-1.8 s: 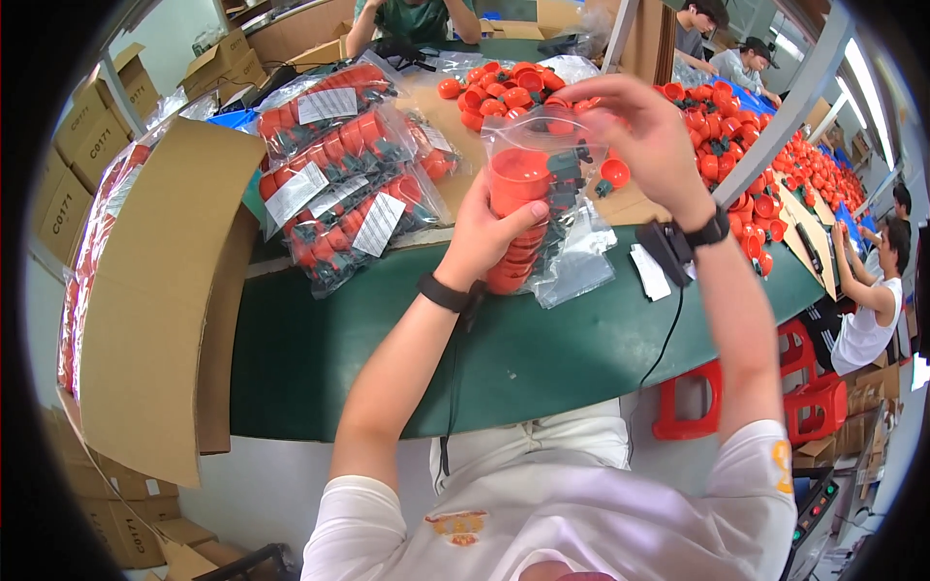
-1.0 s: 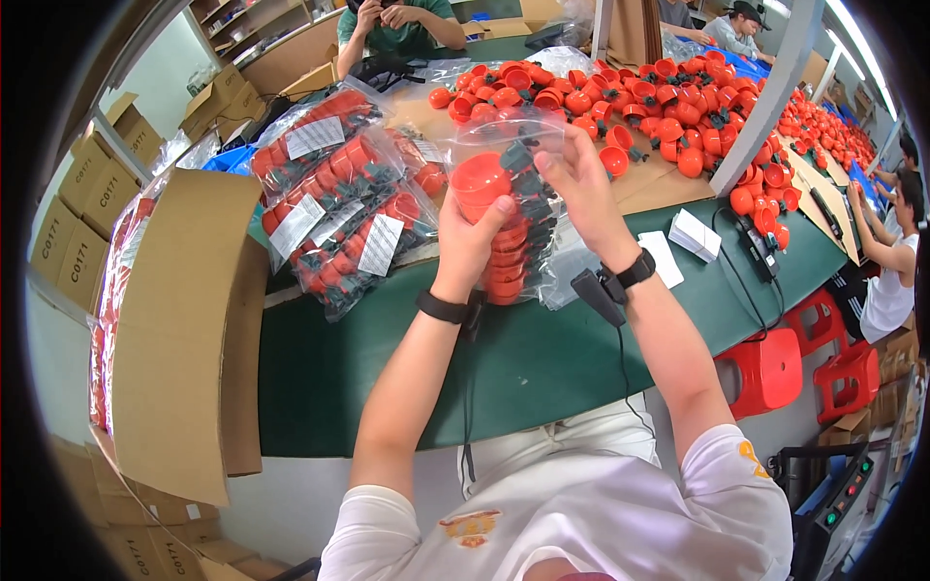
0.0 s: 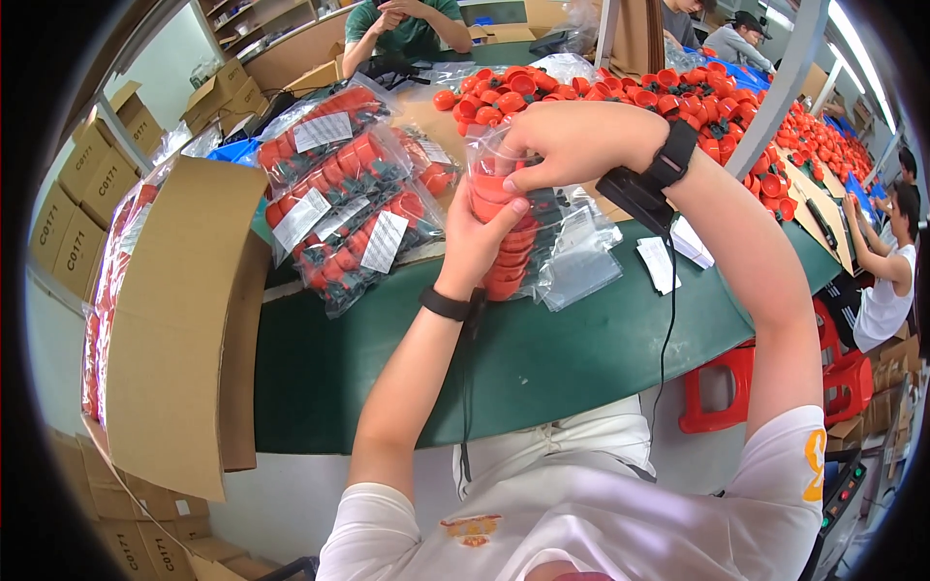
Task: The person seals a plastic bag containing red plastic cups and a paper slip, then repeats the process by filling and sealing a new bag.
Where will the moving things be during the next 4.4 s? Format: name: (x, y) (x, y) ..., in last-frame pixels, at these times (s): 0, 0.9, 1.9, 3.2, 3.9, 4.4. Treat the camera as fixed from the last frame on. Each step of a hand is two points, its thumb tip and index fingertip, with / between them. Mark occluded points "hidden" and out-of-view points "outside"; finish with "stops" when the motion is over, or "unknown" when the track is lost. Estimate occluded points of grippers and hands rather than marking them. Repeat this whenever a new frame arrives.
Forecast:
clear zip bag of stacked red cups: (509, 221) (484, 210) (505, 232) (487, 233) (536, 248) (538, 245)
left hand: (523, 201)/(499, 169) (449, 170)/(462, 166) (501, 208)/(477, 188) (470, 217)/(452, 196) (544, 267)/(494, 211) (549, 271)/(488, 209)
right hand: (503, 178)/(516, 170) (578, 221)/(539, 213) (551, 221)/(547, 231) (534, 228)/(518, 210) (563, 228)/(560, 187) (572, 232)/(570, 184)

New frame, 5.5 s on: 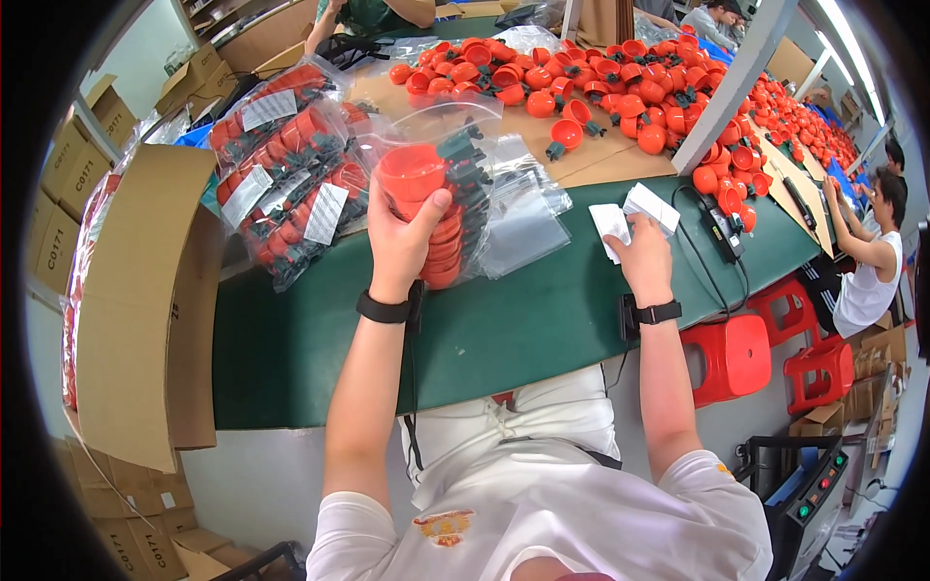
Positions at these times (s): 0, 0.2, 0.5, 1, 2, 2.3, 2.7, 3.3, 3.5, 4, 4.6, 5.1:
white printed paper slip: (610, 227) (610, 226) (610, 223) (608, 224) (606, 223) (607, 223) (606, 219) (634, 180) (566, 70) (464, 130) (455, 147) (458, 160)
right hand: (609, 240)/(631, 223) (611, 242)/(630, 220) (611, 240)/(628, 213) (609, 244)/(623, 214) (613, 241)/(616, 205) (614, 236)/(617, 201) (617, 239)/(617, 197) (625, 172)/(620, 163) (571, 67)/(561, 71) (462, 151)/(474, 138) (466, 175)/(483, 143) (466, 174)/(469, 150)

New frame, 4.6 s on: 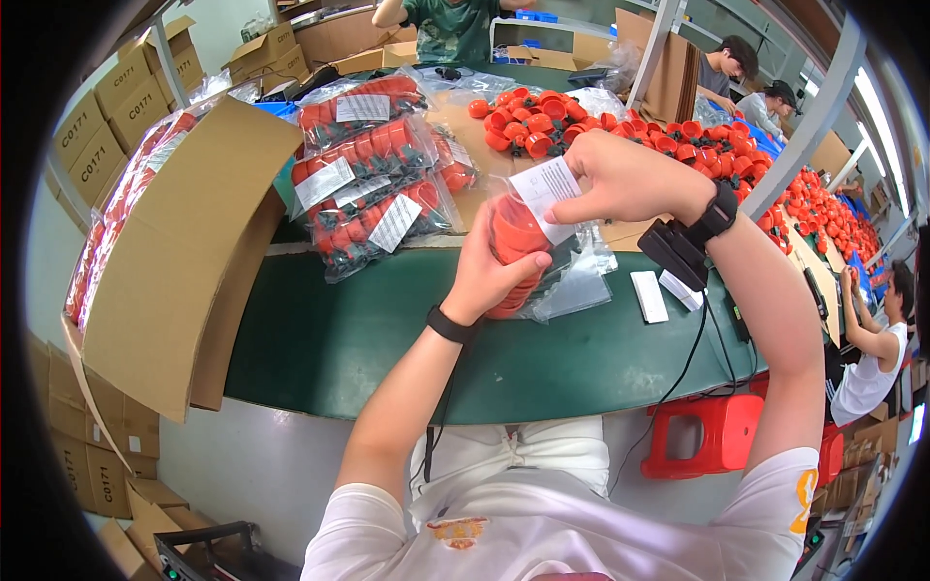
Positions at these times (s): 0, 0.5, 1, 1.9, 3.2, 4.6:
clear zip bag of stacked red cups: (525, 244) (525, 244) (562, 237) (570, 225) (565, 201) (548, 234)
white printed paper slip: (551, 198) (549, 209) (582, 189) (587, 190) (566, 204) (540, 268)
left hand: (551, 257)/(519, 198) (549, 257)/(515, 195) (559, 278)/(545, 216) (552, 280)/(542, 226) (560, 273)/(537, 212) (553, 280)/(547, 229)
right hand: (555, 223)/(570, 199) (554, 223)/(556, 202) (576, 179)/(584, 174) (590, 156)/(602, 157) (587, 193)/(600, 180) (573, 199)/(571, 149)

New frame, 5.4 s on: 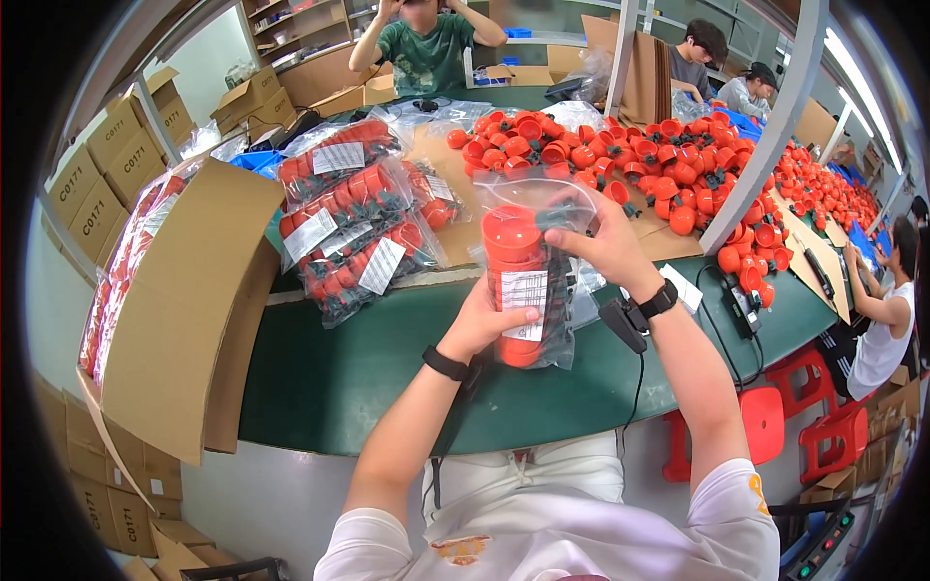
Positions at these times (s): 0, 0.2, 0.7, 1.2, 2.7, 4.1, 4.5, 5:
white printed paper slip: (523, 304) (532, 305) (530, 300) (530, 301) (532, 304) hidden (559, 311) (544, 291)
left hand: (535, 314)/(530, 264) (543, 316)/(528, 257) (542, 313)/(521, 253) (543, 315)/(522, 253) (543, 318)/(515, 245) (492, 250)/(483, 233) (503, 262)/(498, 238) (507, 256)/(500, 223)
right hand: (545, 241)/(545, 202) (552, 215)/(551, 197) (582, 208)/(565, 191) (599, 205)/(592, 196) (590, 212)/(585, 200) (580, 225)/(585, 221) (578, 232)/(581, 225) (571, 218)/(576, 213)

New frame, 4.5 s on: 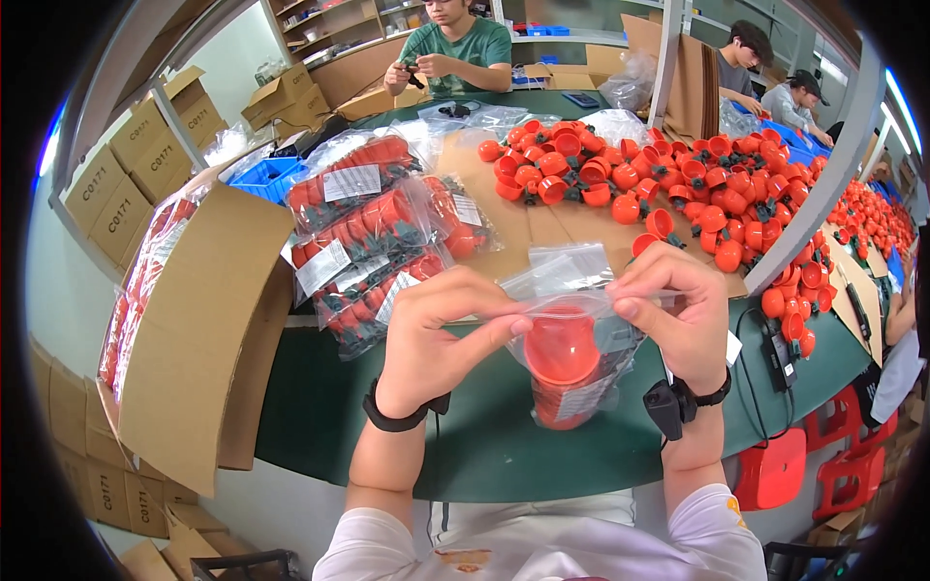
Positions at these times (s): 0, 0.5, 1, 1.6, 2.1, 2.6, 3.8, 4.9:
clear zip bag of stacked red cups: (573, 353) (548, 320) (521, 319) (536, 334) (520, 345) (510, 349) (528, 312) (523, 327)
white printed paper slip: (581, 399) (567, 378) (560, 381) (553, 384) (530, 391) (527, 394) (519, 344) (518, 357)
left hand: (525, 334)/(520, 307) (529, 332)/(524, 293) (505, 306)/(499, 303) (517, 325)/(508, 308) (514, 323)/(500, 313) (491, 331)/(464, 318) (518, 306)/(490, 238) (516, 296)/(485, 208)
right hand: (615, 308)/(619, 299) (609, 289)/(615, 283) (586, 317)/(590, 298) (584, 313)/(584, 301) (570, 318)/(577, 313) (595, 322)/(610, 313) (564, 301)/(575, 224) (561, 269)/(582, 208)

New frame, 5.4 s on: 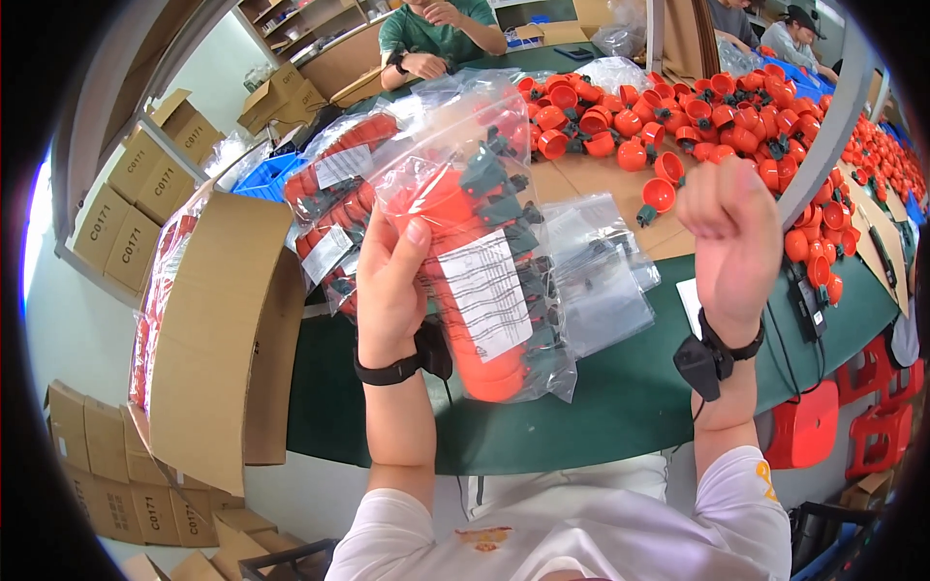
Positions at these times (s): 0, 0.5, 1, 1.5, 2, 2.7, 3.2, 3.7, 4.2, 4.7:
clear zip bag of stacked red cups: (480, 259) (466, 260) (431, 244) (457, 239) (527, 202) (499, 185) (478, 186) stops
white printed paper slip: (487, 295) (467, 298) (438, 264) (476, 255) (542, 201) hidden hidden (499, 180) stops
empty clear zip bag: (599, 288) (599, 288) (599, 288) (599, 288) (599, 288) (599, 288) (599, 288) (599, 288) (576, 292) (576, 287)
left hand: (417, 220)/(411, 175) (382, 208)/(421, 190) (327, 219)/(377, 186) (388, 205)/(396, 175) (491, 243)/(466, 208) (418, 226)/(401, 187) (520, 262)/(503, 221) (524, 268)/(505, 225) (556, 304)/(554, 271) (562, 298)/(550, 259)
right hand: (748, 160)/(727, 222) (810, 192)/(787, 274) (517, 362)/(521, 245) (525, 311)/(522, 231) (572, 232)/(566, 194) (533, 203)/(544, 172) (590, 281)/(582, 246) (594, 307)/(580, 280) (591, 302)/(592, 290) (594, 264)/(606, 225)

